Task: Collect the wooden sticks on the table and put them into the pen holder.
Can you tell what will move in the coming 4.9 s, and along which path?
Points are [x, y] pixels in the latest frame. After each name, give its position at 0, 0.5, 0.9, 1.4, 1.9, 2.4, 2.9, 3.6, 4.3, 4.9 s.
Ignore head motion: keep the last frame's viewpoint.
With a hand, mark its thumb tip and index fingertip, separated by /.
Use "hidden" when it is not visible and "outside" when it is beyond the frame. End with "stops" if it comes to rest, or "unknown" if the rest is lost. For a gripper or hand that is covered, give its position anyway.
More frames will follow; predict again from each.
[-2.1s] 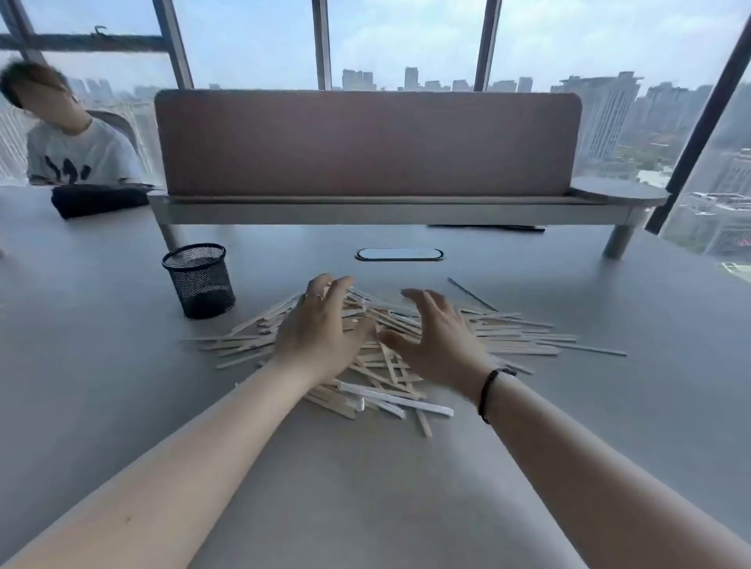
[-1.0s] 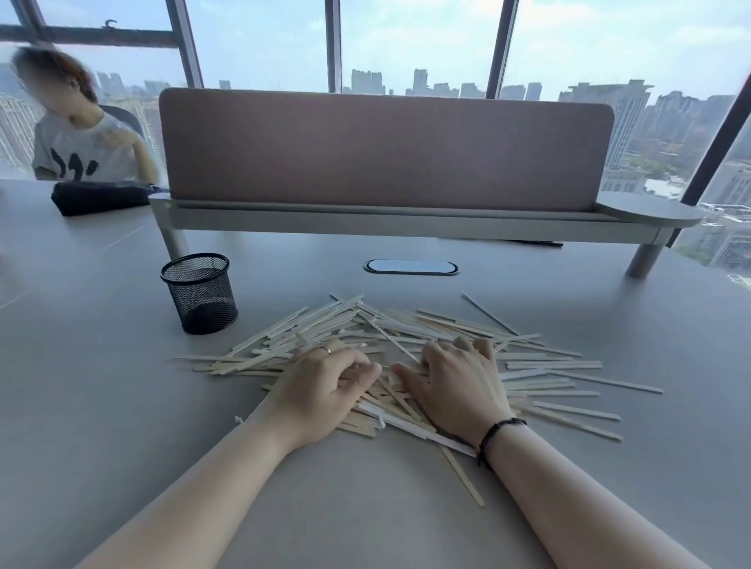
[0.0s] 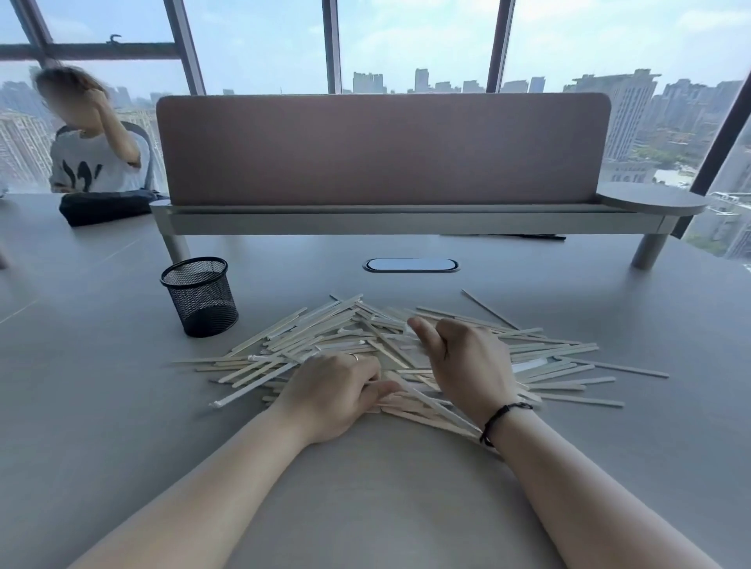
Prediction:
bunch of wooden sticks: [346, 378] [361, 311] [320, 269] [358, 254] [373, 328] [354, 339] [340, 333] [341, 333] [156, 224] [186, 293]
bunch of wooden sticks: [469, 352] [493, 287] [453, 308] [460, 297] [427, 319] [434, 339] [397, 359] [415, 348] [382, 337] [289, 318]
white paper-wrapped stick: [437, 406] [410, 469] [410, 469] [410, 469] [410, 469] [410, 469] [410, 469] [410, 469] hidden hidden
left hand: [400, 383]/[368, 385] [357, 283]/[355, 333] [283, 240]/[321, 301] [380, 251]/[356, 293] [395, 321]/[359, 371] [376, 323]/[379, 345] [363, 319]/[367, 341] [364, 306]/[352, 354] [161, 174]/[154, 219] [197, 221]/[200, 234]
right hand: [415, 323]/[451, 358] [522, 243]/[500, 314] [478, 221]/[458, 302] [442, 169]/[459, 247] [396, 205]/[425, 262] [402, 279]/[409, 341] [381, 309]/[371, 351] [367, 313]/[405, 355] [330, 300]/[353, 343] [230, 286]/[255, 313]

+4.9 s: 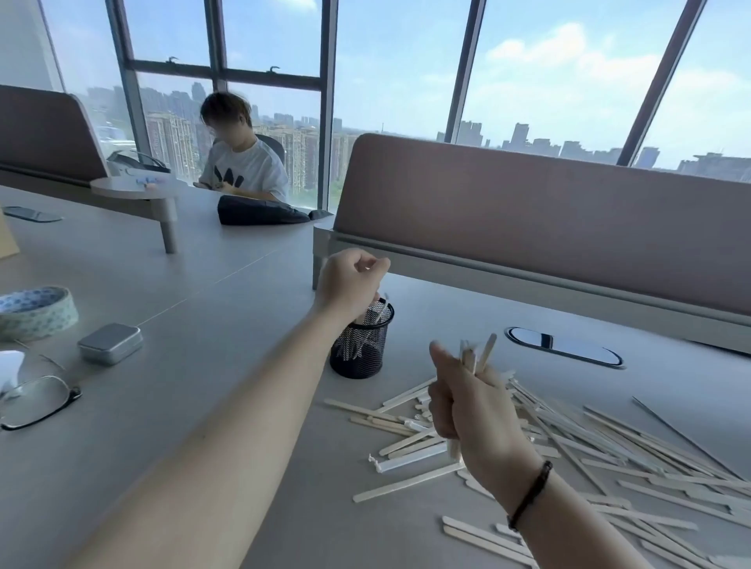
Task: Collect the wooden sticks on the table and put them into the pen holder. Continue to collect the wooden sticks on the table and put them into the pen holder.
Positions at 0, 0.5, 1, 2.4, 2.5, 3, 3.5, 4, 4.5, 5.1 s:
bunch of wooden sticks: [466, 393] [386, 253] [368, 320] [368, 320] [368, 320] [368, 320] hidden hidden hidden hidden
bunch of wooden sticks: hidden hidden hidden hidden hidden hidden hidden [520, 484] [523, 471] [550, 445]
bunch of wooden sticks: hidden hidden hidden hidden hidden hidden hidden [680, 535] [686, 533] [676, 472]
pile of wooden sticks: [528, 458] [528, 458] [528, 458] [590, 496] [586, 489] [587, 477] [589, 468] [590, 473] [606, 491] [616, 527]
white paper-wrapped stick: hidden hidden hidden outside outside [617, 559] [571, 511] hidden hidden hidden
left hand: [384, 260]/[381, 273] [332, 244]/[350, 266] [330, 227]/[342, 244] outside/[608, 486] outside/[610, 479] outside/[590, 470] [582, 528]/[553, 450] [604, 542]/[534, 466] [606, 493]/[518, 461] [624, 452]/[522, 446]
right hand: [431, 348]/[467, 394] [373, 210]/[373, 250] [378, 221]/[376, 230] [733, 486]/[736, 463] [720, 486]/[712, 474] [690, 516]/[664, 456] outside/[622, 475] [630, 558]/[633, 497] [638, 538]/[678, 530] [663, 483]/[698, 504]

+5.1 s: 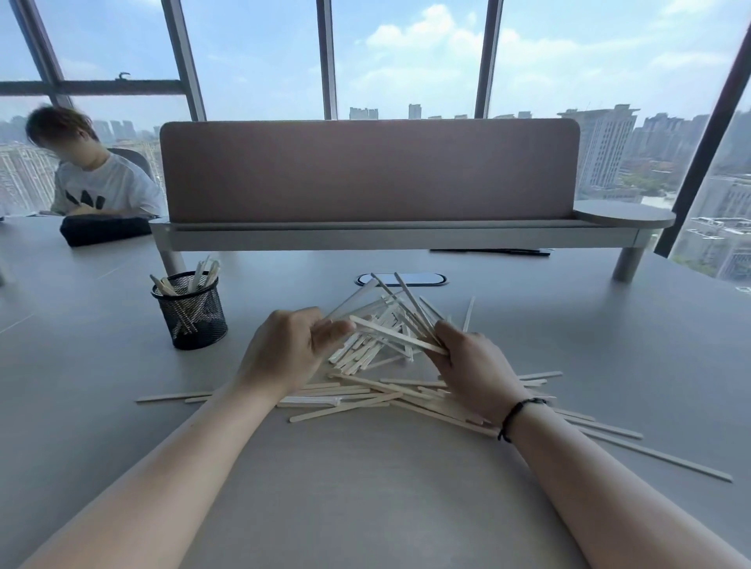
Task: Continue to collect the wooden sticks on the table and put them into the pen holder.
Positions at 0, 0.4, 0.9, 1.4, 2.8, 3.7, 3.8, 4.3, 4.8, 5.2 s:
bunch of wooden sticks: [311, 334] [303, 328] [283, 274] [295, 297] [289, 349] stops
bunch of wooden sticks: [428, 334] [423, 336] [419, 342] [417, 343] [439, 327] [431, 341] [431, 346] [450, 274] [396, 306] [391, 357]
left hand: [349, 321]/[304, 345] [338, 319]/[301, 352] [317, 257]/[285, 300] [325, 283]/[317, 323] [315, 296]/[290, 347] [318, 298]/[290, 349] [319, 299]/[289, 348] [316, 294]/[293, 351] [326, 301]/[302, 353] [322, 306]/[316, 354]
right hand: [423, 345]/[442, 351] [418, 347]/[445, 355] [412, 352]/[440, 359] [414, 357]/[442, 365] [425, 332]/[438, 355] [416, 346]/[434, 354] [404, 355]/[442, 363] [422, 261]/[450, 306] [363, 297]/[385, 342] [359, 311]/[384, 344]

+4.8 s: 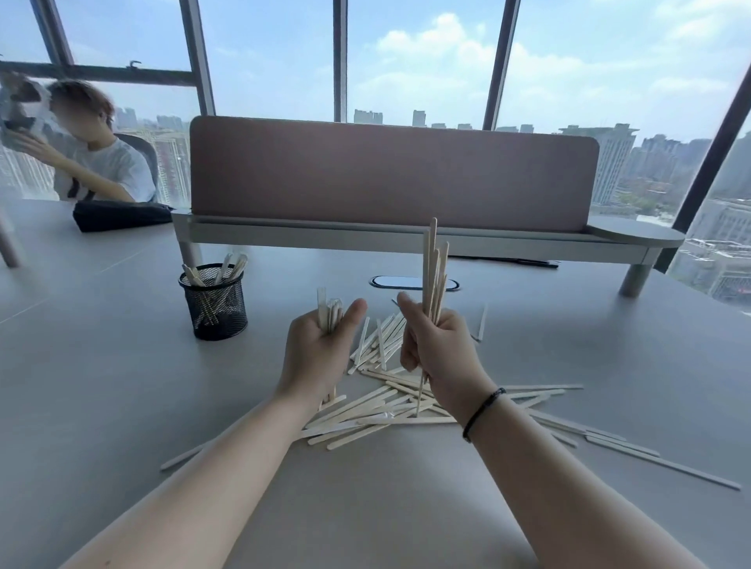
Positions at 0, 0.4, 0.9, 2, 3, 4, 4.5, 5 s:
bunch of wooden sticks: [327, 346] [325, 344] [312, 341] [103, 243] [115, 237] [187, 275] [204, 288] [212, 293]
bunch of wooden sticks: [431, 307] [423, 357] [422, 358] [206, 231] [212, 276] [206, 277] [211, 289] [218, 291]
left hand: [361, 300]/[333, 349] [355, 304]/[346, 350] [341, 295]/[329, 336] [105, 189]/[92, 235] [50, 184]/[101, 229] [169, 208]/[191, 208] [203, 231]/[226, 235] [219, 205]/[230, 211]
right hand: [397, 297]/[418, 341] [391, 311]/[416, 344] [395, 304]/[427, 342] [210, 164]/[211, 203] [200, 224]/[216, 225] [176, 280]/[235, 235] [221, 250]/[226, 246] [274, 257]/[276, 266]

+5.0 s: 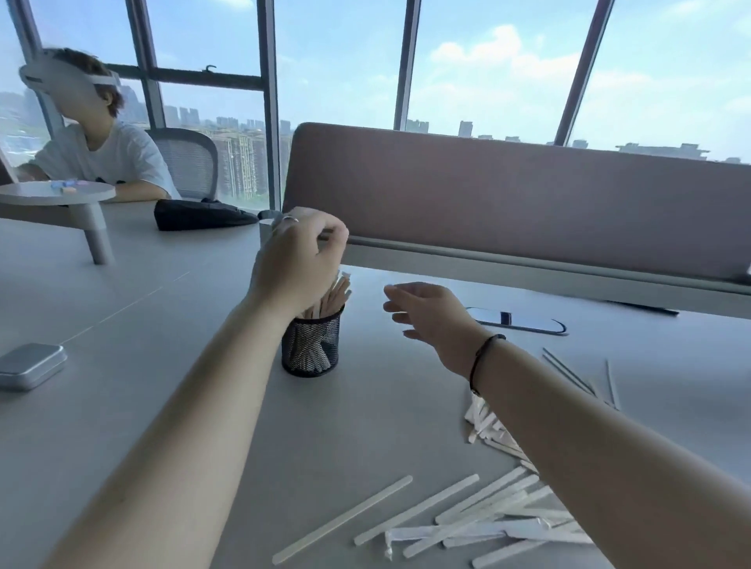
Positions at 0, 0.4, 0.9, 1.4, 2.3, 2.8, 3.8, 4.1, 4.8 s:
bunch of wooden sticks: hidden [489, 404] [524, 418] [491, 406] [475, 407] [477, 409] [479, 365] [471, 350] [432, 385]
bunch of wooden sticks: hidden [538, 376] [557, 401] [552, 410] [540, 415] [542, 424] [557, 426] [557, 420] [598, 391]
left hand: [338, 228]/[345, 234] [509, 404]/[480, 364] [575, 469]/[522, 411] [491, 432]/[470, 399] [472, 427]/[442, 419] [471, 424]/[453, 411] [481, 369]/[461, 385] [487, 345]/[456, 390] [467, 338]/[439, 384]
right hand: [386, 289]/[385, 299] [531, 380]/[538, 359] [561, 432]/[546, 409] [572, 428]/[552, 410] [555, 425]/[557, 413] [552, 434]/[556, 426] [570, 423]/[584, 431] [565, 408]/[575, 421] [562, 382]/[591, 402]

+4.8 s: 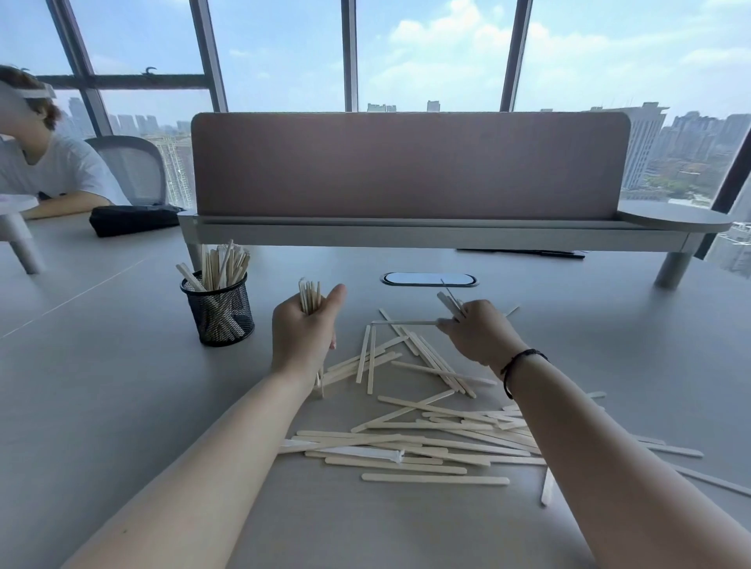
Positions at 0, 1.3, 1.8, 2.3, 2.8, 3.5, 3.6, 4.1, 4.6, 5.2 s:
bunch of wooden sticks: [312, 332] [308, 340] [313, 338] [307, 331] [162, 231] [198, 287] [198, 288] [197, 294] [207, 290] hidden
bunch of wooden sticks: [469, 323] [472, 259] [434, 313] [426, 337] [275, 264] [206, 242] [205, 247] [201, 272] [217, 283] hidden
left hand: [339, 288]/[320, 331] [331, 283]/[304, 330] [341, 292]/[319, 334] [334, 275]/[308, 325] [117, 158]/[139, 209] [191, 233]/[207, 250] [175, 225]/[193, 237] [171, 243]/[194, 245] [188, 241]/[190, 233] [402, 355]/[383, 323]
right hand: [443, 320]/[463, 332] [435, 213]/[480, 255] [396, 283]/[430, 313] [395, 285]/[431, 311] [256, 191]/[293, 236] [216, 186]/[214, 206] [215, 190]/[210, 211] [184, 236]/[173, 240] [206, 235]/[206, 212] [445, 320]/[460, 304]

